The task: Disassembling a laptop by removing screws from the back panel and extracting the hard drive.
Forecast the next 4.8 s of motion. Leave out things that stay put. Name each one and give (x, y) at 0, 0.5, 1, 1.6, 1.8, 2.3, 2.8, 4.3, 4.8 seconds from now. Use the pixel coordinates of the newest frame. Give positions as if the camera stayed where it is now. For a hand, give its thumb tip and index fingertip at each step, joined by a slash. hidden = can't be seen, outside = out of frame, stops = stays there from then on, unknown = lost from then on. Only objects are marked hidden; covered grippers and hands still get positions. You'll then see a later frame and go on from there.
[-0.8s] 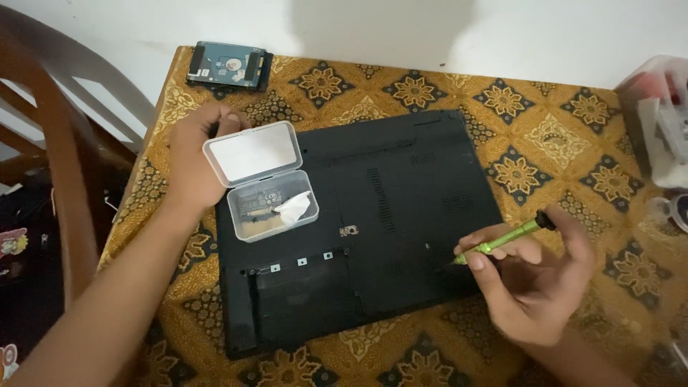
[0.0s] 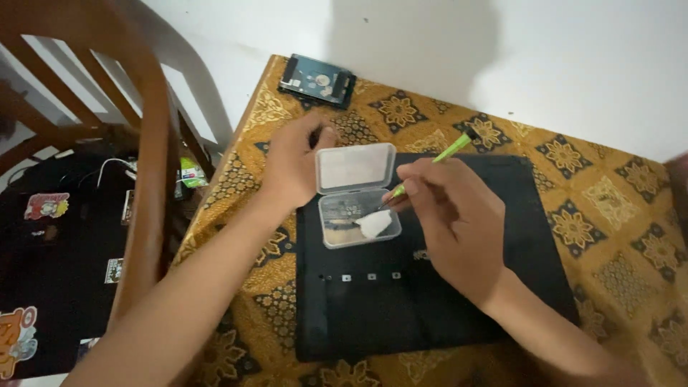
green precision screwdriver: (432, 163) (390, 169) (555, 165) (608, 212) (587, 211) (567, 207) (570, 228) stops
clear plastic screw box with hinged lid: (357, 195) (357, 195) (357, 195) (357, 195) (357, 195) (357, 195) (357, 195) (357, 195) (370, 182)
left hand: (331, 128)/(333, 147) (330, 126)/(335, 148) (335, 126)/(334, 149) (337, 124)/(342, 147) (335, 124)/(342, 147) (336, 123)/(343, 147) (330, 123)/(340, 141) (314, 122)/(334, 131) (356, 160)/(369, 151)
right hand: (414, 184)/(402, 175) (348, 212)/(364, 171) (493, 175)/(521, 162) (562, 231)/(561, 238) (562, 235)/(565, 236) (566, 229)/(562, 210) (449, 249)/(435, 248) (422, 228)/(421, 242) (447, 283)/(428, 252)

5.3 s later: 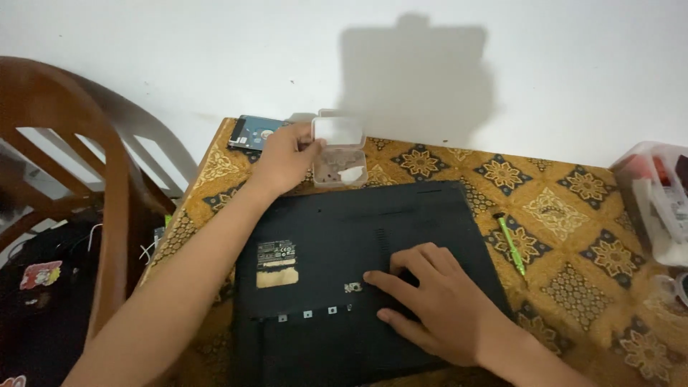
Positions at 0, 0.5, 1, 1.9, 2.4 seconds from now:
left hand: (322, 137)/(334, 134) (309, 171)/(309, 164) (341, 272)/(357, 278) (362, 266)/(360, 274) (280, 252)/(294, 261)
right hand: (379, 310)/(366, 276) (394, 285)/(389, 255) (476, 251)/(482, 231) (615, 287)/(581, 269) (652, 304)/(612, 264)

